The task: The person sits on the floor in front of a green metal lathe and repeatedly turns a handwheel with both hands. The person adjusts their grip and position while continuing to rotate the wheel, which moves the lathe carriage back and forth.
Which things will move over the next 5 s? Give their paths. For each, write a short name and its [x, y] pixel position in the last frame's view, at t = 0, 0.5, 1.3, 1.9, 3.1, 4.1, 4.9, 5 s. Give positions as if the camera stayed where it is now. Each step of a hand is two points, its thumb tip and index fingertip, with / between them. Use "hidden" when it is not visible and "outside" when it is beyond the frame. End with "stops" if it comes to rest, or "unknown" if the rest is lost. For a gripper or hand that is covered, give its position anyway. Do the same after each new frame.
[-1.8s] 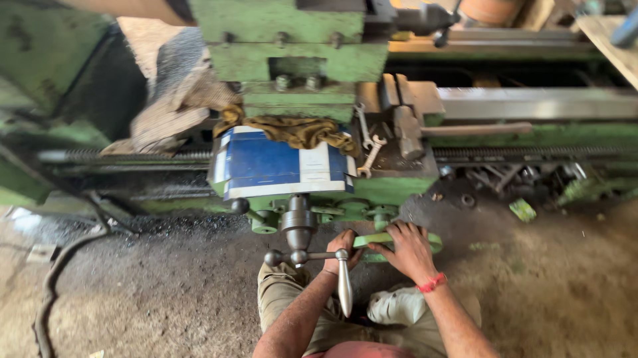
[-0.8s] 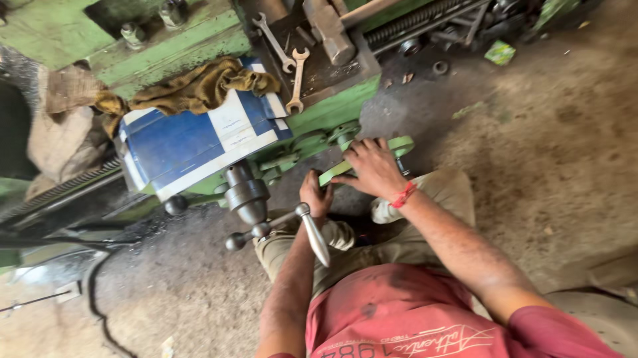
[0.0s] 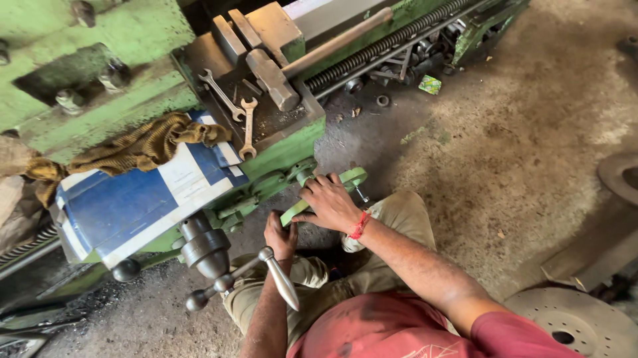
left hand: [295, 216]/[284, 213] [292, 219]/[282, 215] [275, 214]/[268, 213] [292, 223]/[281, 219] [308, 210]/[294, 204] [300, 211]/[289, 209] [294, 217]/[284, 216] [293, 217]/[284, 215]
right hand: [294, 221]/[305, 193] [293, 222]/[303, 193] [278, 228]/[286, 202] [298, 224]/[303, 200] [320, 201]/[329, 179] [313, 205]/[320, 177] [306, 212]/[315, 183] [305, 213]/[315, 185]

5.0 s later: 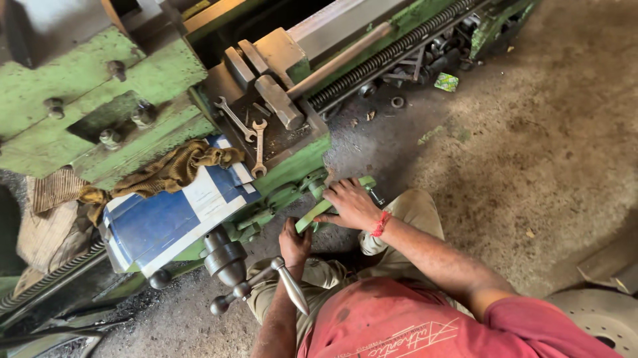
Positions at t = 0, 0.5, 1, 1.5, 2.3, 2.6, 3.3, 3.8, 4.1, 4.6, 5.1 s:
green lathe handwheel: [335, 205] [339, 201] [339, 201] [342, 210] [337, 203] [337, 199] [335, 203] [340, 197] [342, 194] stops
left hand: [308, 225]/[300, 223] [316, 225]/[306, 212] [318, 220]/[305, 207] [322, 238]/[309, 223] [315, 228]/[299, 210] [318, 215]/[300, 204] [326, 209]/[306, 196] [331, 208]/[314, 199] stops
right hand: [317, 221]/[327, 194] [314, 223]/[325, 196] [311, 226]/[323, 197] [317, 235]/[327, 208] [308, 227]/[318, 201] [299, 222]/[311, 194] [311, 216]/[319, 186] [320, 210]/[327, 183] [324, 209]/[333, 182] [329, 209]/[337, 184] [324, 211]/[335, 183]

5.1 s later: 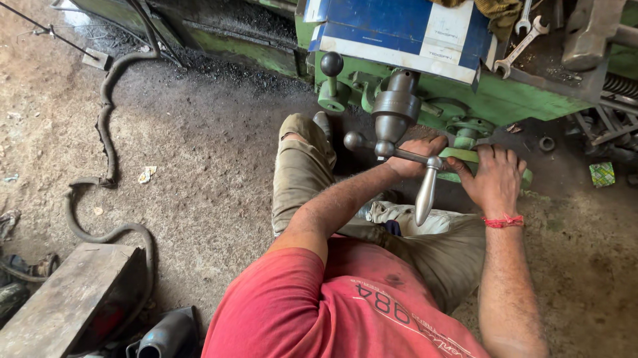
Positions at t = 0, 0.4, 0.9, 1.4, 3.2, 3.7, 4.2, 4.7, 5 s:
left hand: [447, 166]/[442, 145] [453, 163]/[445, 144] [447, 164]/[437, 146] [427, 165]/[420, 145] [429, 159]/[429, 140] [433, 160]/[431, 145] [430, 161]/[428, 145] stops
right hand: [447, 161]/[479, 150] [448, 162]/[478, 152] [442, 162]/[474, 150] [438, 164]/[466, 151] unknown

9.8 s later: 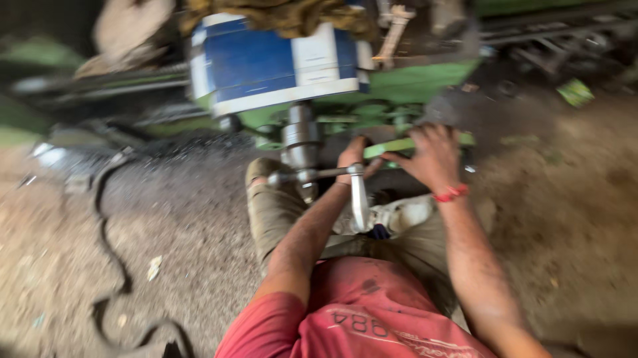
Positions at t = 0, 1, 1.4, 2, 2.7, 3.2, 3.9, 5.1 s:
left hand: [383, 158]/[372, 140] [367, 158]/[357, 147] [363, 157]/[356, 148] [364, 158]/[355, 148] [364, 159]/[355, 145] [371, 157]/[360, 147] [374, 157]/[361, 148] [401, 153]/[393, 136]
right hand: [383, 157]/[410, 135] [369, 160]/[396, 136] [366, 160]/[394, 136] [365, 160]/[391, 138] [362, 160]/[389, 134] [368, 160]/[390, 135] [375, 160]/[398, 135] [407, 153]/[425, 130]

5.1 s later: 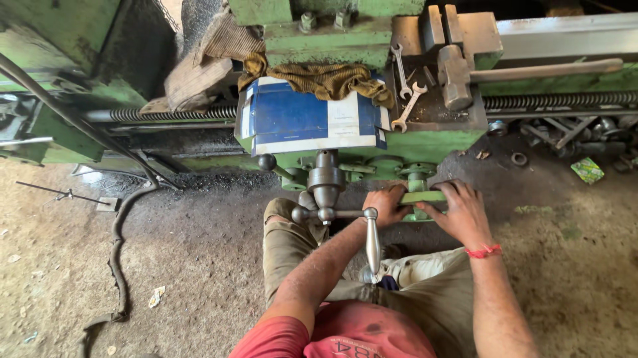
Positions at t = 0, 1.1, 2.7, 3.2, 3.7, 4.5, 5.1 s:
green lathe handwheel: [435, 202] [424, 205] [414, 206] [433, 206] [415, 203] [410, 201] [406, 199]
left hand: [413, 207]/[406, 190] [391, 205]/[379, 195] [386, 206]/[378, 194] [386, 203]/[378, 187] [388, 206]/[381, 191] [376, 198]/[364, 189] [372, 194]/[358, 185]
right hand: [418, 207]/[437, 188] [401, 205]/[428, 186] [362, 293]/[367, 252] outside/[300, 318] unknown

